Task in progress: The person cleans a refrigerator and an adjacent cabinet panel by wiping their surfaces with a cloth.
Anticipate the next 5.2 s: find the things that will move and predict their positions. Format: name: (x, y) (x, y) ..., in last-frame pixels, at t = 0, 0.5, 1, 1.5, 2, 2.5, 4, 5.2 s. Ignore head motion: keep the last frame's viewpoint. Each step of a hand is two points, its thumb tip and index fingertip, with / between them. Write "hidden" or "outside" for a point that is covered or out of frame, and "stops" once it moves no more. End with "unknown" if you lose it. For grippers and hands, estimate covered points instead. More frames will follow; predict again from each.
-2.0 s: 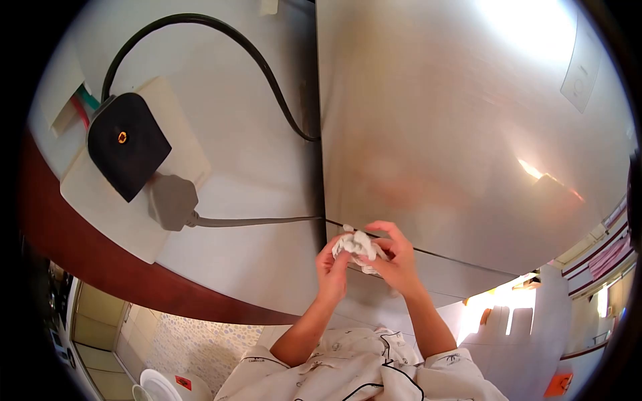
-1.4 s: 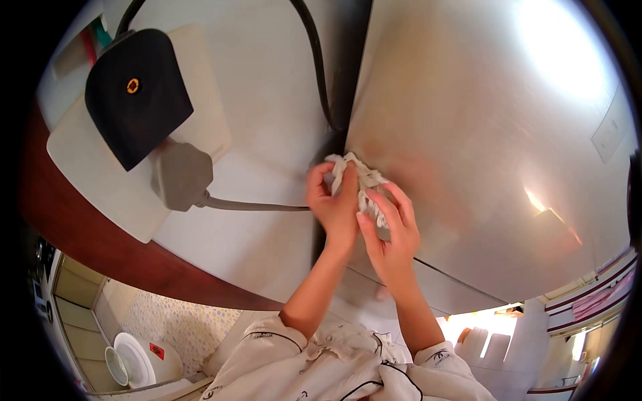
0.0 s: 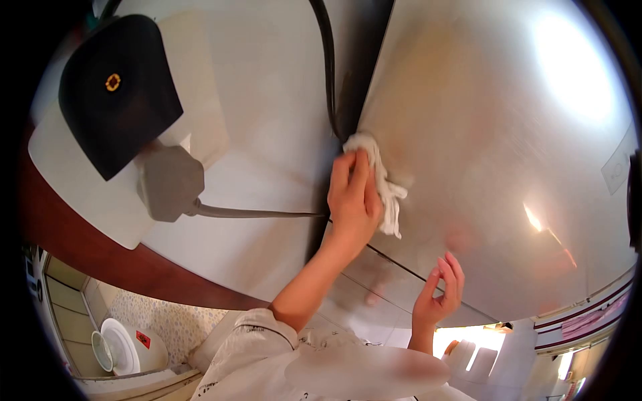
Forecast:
white cleaning cloth: (378, 178) (381, 195) (388, 177) (372, 212) (369, 183) (363, 198) (408, 141) (406, 124)
left hand: (369, 171)/(366, 150) (371, 192)/(374, 177) (378, 177)/(381, 159) (364, 210)/(367, 194) (359, 185)/(362, 166) (355, 200)/(354, 182) (393, 144)/(403, 120) (391, 116)/(391, 84)
right hand: (438, 269)/(441, 258) (496, 264)/(506, 254) (496, 265)/(501, 258) (492, 264)/(497, 257) (494, 265)/(498, 258) (491, 264)/(495, 259) stops

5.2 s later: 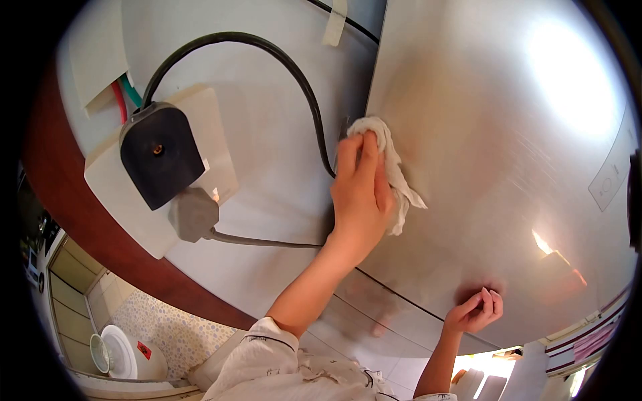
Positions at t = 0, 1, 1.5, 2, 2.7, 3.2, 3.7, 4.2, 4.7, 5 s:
white cleaning cloth: (388, 163) (401, 132) (401, 147) (459, 217) (403, 152) (375, 189) (359, 230) (345, 227) (378, 254) (344, 249)
left hand: (375, 156)/(373, 126) (384, 132)/(391, 102) (386, 142)/(391, 118) (446, 229)/(453, 214) (399, 181)/(404, 162) (372, 209)/(374, 192) (365, 241)/(358, 227) (356, 240)/(346, 227) (382, 269)/(376, 253) (349, 250)/(340, 239)
right hand: (482, 295)/(485, 288) (482, 296)/(484, 288) (481, 296)/(484, 289) (482, 295)/(483, 289) (483, 293)/(483, 287) (471, 286)/(472, 279) (480, 293)/(481, 286) stops

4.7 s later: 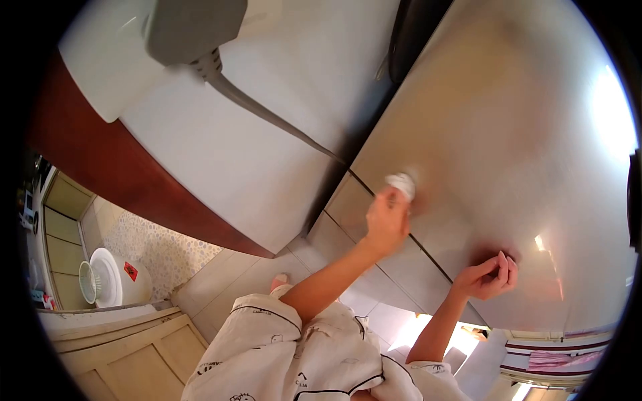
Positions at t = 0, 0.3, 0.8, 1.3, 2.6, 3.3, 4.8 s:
white cleaning cloth: (400, 185) (363, 170) (362, 175) (553, 191) (502, 74) hidden hidden
left hand: (400, 203)/(399, 183) (369, 173)/(360, 158) (359, 171)/(356, 163) (539, 220)/(560, 198) (410, 187)/(403, 148) (423, 212)/(405, 153) (415, 185)/(407, 151)
right hand: (500, 258)/(503, 253) (500, 261)/(503, 254) (499, 260)/(500, 254) (492, 263)/(501, 260) (505, 124)/(486, 41) unknown

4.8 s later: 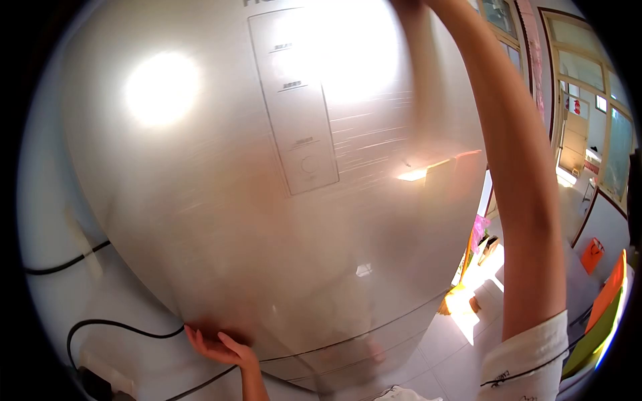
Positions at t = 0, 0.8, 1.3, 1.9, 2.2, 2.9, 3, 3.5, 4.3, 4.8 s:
white cleaning cloth: hidden (394, 162) (422, 130) (480, 124) (356, 327) (315, 337) (308, 338) (276, 343) (264, 345) (311, 355)
right hand: outside (397, 190)/(386, 160) (420, 171)/(413, 137) (484, 133)/(488, 107) (372, 325)/(361, 320) unknown

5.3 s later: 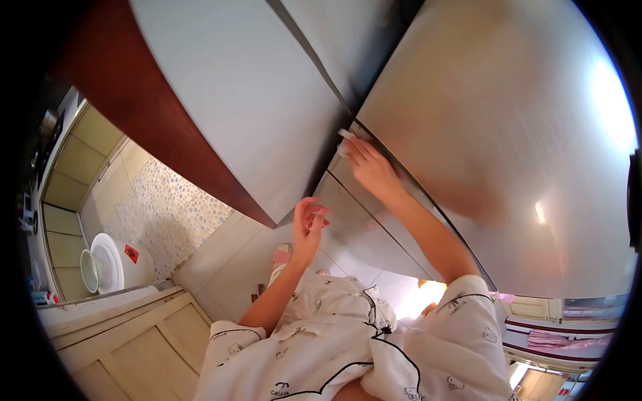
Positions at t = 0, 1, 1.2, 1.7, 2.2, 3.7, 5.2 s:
white cleaning cloth: (345, 142) (324, 155) (344, 131) (356, 107) (356, 129) (318, 132) (355, 45)
left hand: (321, 213)/(318, 201) (277, 216)/(274, 206) (273, 214)/(272, 207) (258, 206)/(261, 202) (262, 226)/(259, 215) (243, 137)/(241, 102) (233, 136)/(218, 105)
right hand: (357, 161)/(354, 148) (338, 167)/(333, 154) (357, 154)/(351, 137) (366, 129)/(363, 114) (355, 140)/(352, 126) (298, 141)/(306, 129) (306, 75)/(327, 47)

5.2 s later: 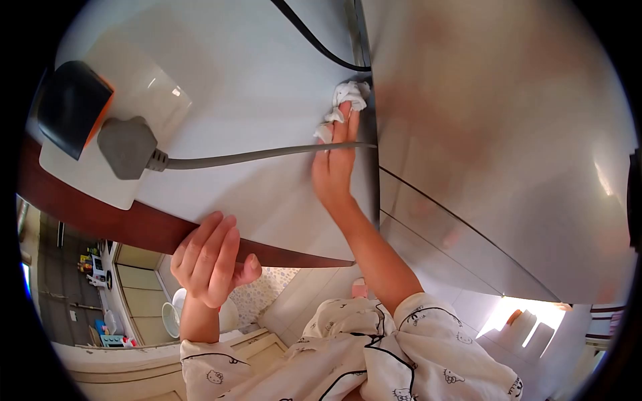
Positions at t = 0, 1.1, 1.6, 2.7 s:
white cleaning cloth: (345, 103) (350, 221) (354, 213) (341, 176)
left hand: (247, 248)/(230, 227) (251, 256)/(233, 229) (248, 268)/(233, 234) (246, 279)/(232, 243)
right hand: (313, 150)/(319, 118) (341, 224)/(341, 218) (344, 223)/(349, 212) (328, 198)/(339, 174)

